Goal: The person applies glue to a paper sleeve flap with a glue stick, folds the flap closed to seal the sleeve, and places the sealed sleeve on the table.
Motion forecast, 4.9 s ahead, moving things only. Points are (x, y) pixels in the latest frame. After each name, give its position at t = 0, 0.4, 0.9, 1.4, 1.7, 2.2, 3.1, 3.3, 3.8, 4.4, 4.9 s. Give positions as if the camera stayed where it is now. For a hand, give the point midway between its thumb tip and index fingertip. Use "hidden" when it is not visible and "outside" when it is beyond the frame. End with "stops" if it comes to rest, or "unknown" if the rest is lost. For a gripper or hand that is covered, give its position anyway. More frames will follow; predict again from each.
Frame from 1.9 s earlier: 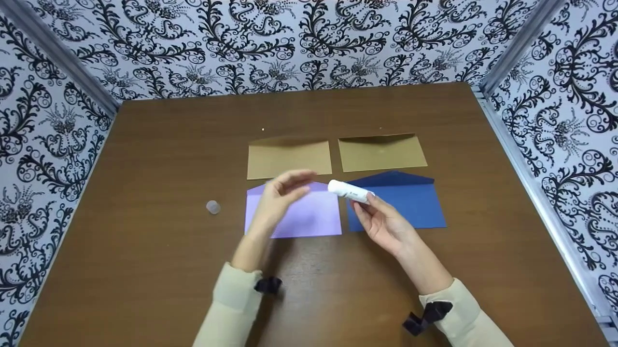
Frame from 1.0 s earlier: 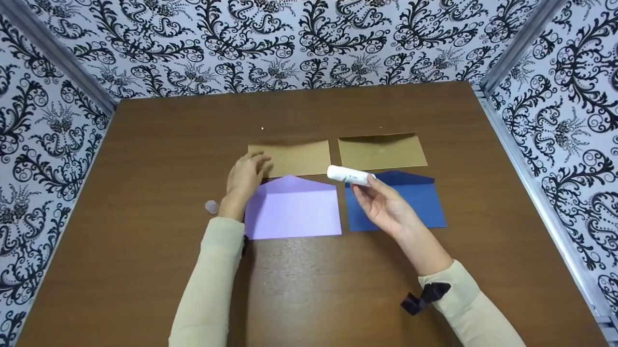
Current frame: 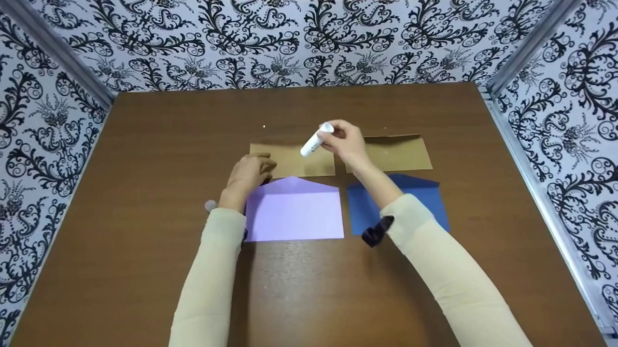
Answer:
white glue stick: (317, 140) (301, 139) (295, 140) (296, 145) (290, 149) (287, 144) (296, 146) (290, 148) (282, 145) (288, 140) (296, 144)
right hand: (322, 135) (301, 135) (293, 138) (293, 143) (287, 147) (285, 142) (293, 144) (287, 145) (279, 141) (286, 137) (293, 142)

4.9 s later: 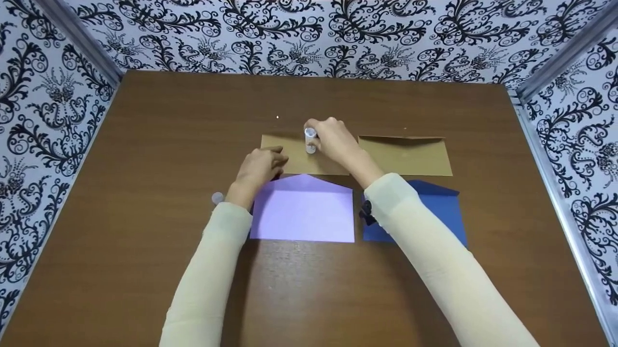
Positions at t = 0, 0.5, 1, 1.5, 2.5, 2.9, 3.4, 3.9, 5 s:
white glue stick: (311, 140) (298, 142) (302, 137) (310, 138) (322, 137) (337, 134) (355, 128) (363, 129) (371, 133)
left hand: (286, 166) (287, 166) (287, 166) (287, 166) (287, 167) (288, 169) (298, 147) (300, 152) (303, 160)
right hand: (308, 137) (295, 139) (299, 134) (308, 136) (324, 135) (342, 131) (364, 126) (372, 126) (380, 130)

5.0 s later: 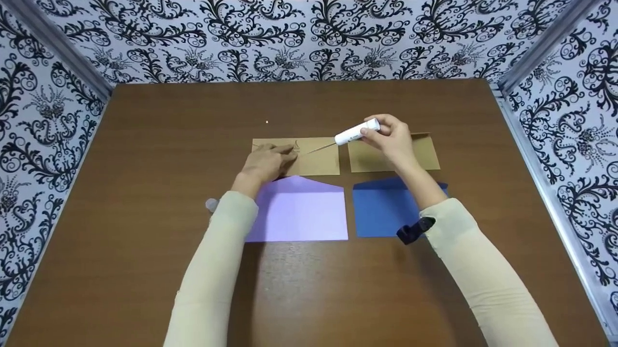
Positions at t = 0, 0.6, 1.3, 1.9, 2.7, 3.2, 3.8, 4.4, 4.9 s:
white glue stick: (357, 132) (369, 132) (393, 128) (400, 131) (406, 137) (407, 137) (402, 138) (396, 143) (390, 138)
left hand: (294, 163) (293, 160) (303, 149) (348, 158) (371, 167) stops
right hand: (366, 128) (379, 129) (400, 125) (408, 127) (412, 134) (411, 134) (404, 135) (395, 140) (389, 134)

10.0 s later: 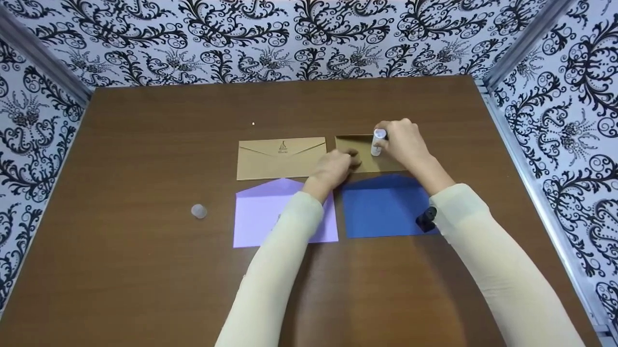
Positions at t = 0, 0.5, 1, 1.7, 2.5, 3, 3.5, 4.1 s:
white glue stick: (378, 142) (376, 137) (384, 135) (389, 142) (376, 138) (381, 138) (387, 143) (404, 136)
right hand: (377, 139) (376, 133) (385, 132) (388, 140) (376, 134) (381, 134) (388, 139) (409, 132)

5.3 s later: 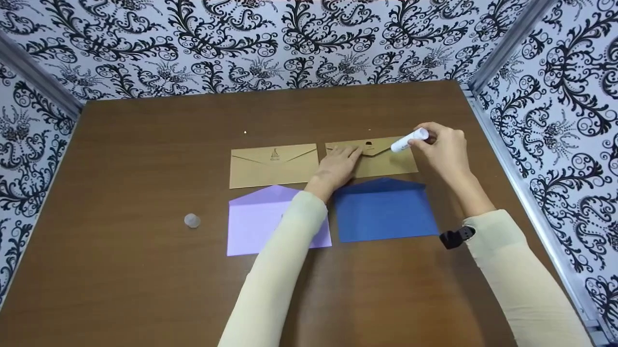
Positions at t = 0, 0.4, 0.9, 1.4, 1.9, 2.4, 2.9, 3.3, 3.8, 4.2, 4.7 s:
left hand: (360, 163) (360, 163) (366, 162) (367, 163) (368, 162) (369, 163) (374, 168) (374, 168) (368, 164) (362, 154) (347, 158)
right hand: (415, 137) (415, 140) (414, 143) (417, 144) (418, 144) (419, 145) (418, 145) (420, 145) (424, 145) (427, 144) (415, 147)

